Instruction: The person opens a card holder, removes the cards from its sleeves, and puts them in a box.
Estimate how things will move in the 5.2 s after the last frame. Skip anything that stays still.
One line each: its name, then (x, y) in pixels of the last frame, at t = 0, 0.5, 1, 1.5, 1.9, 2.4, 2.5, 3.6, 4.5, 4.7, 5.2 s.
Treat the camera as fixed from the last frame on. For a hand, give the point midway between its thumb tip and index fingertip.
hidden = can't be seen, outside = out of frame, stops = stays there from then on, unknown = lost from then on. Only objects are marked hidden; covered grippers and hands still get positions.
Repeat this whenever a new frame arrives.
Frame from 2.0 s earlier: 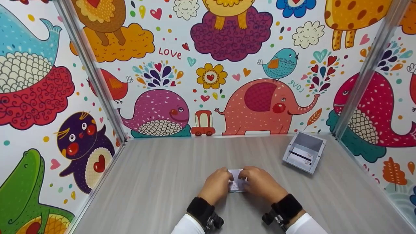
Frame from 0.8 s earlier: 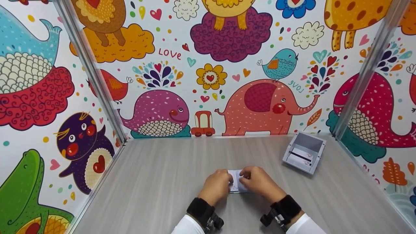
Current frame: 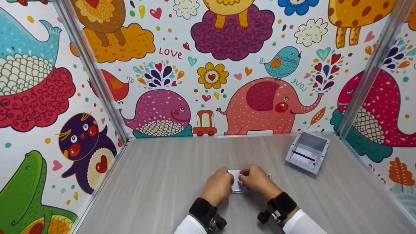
white printed card: (235, 181) (235, 181) (235, 180) (235, 179) (235, 180) (236, 179) (236, 178) (267, 158) (301, 150) (301, 151) (301, 155)
right hand: (239, 180) (241, 181) (240, 182) (240, 181) (240, 182) (239, 180) (238, 180) (270, 159) (307, 157) (308, 158) (303, 166)

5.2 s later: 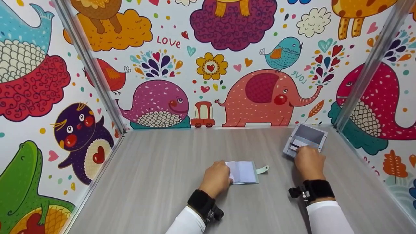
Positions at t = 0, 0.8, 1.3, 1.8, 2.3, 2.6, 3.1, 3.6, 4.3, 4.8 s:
left hand: (228, 183) (229, 182) (228, 183) (228, 183) (228, 178) (225, 175) (229, 173) (230, 176) (227, 177) (227, 179)
right hand: (300, 158) (298, 156) (295, 152) (261, 157) (242, 173) (242, 174) (241, 173) (237, 178) (246, 166) (250, 170)

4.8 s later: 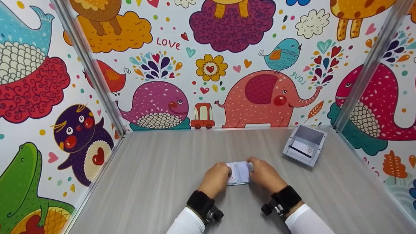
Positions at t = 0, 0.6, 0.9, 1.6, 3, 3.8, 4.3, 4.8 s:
white printed card: (233, 174) (233, 174) (232, 173) (235, 173) (236, 171) (267, 150) (299, 142) (299, 145)
right hand: (249, 171) (242, 173) (238, 175) (239, 174) (239, 173) (273, 153) (304, 146) (307, 151)

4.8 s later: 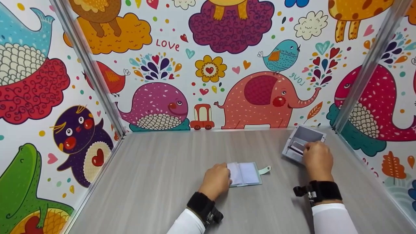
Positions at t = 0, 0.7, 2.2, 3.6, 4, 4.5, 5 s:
right hand: (306, 152) (299, 158) (248, 175) (239, 186) (239, 184) (243, 173) (253, 176)

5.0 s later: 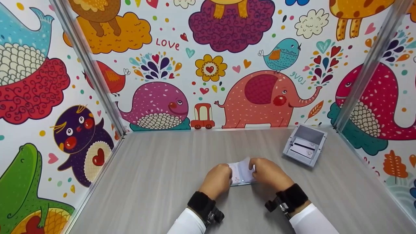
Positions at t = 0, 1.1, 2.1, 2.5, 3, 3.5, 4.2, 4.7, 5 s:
white printed card: (235, 174) (235, 174) (235, 173) (235, 172) (236, 171) (236, 169) (270, 144) (304, 139) (302, 143)
right hand: (253, 175) (245, 175) (239, 175) (240, 173) (241, 171) (242, 172) (277, 148) (308, 145) (309, 150)

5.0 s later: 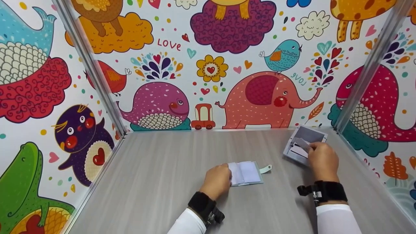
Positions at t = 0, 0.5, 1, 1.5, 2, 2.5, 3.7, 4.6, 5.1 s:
white printed card: (303, 144) (299, 147) (297, 149) (295, 151) (302, 152) stops
right hand: (310, 151) (304, 155) (300, 161) (298, 156) (275, 156) (249, 175) (242, 184) (248, 168) (254, 176)

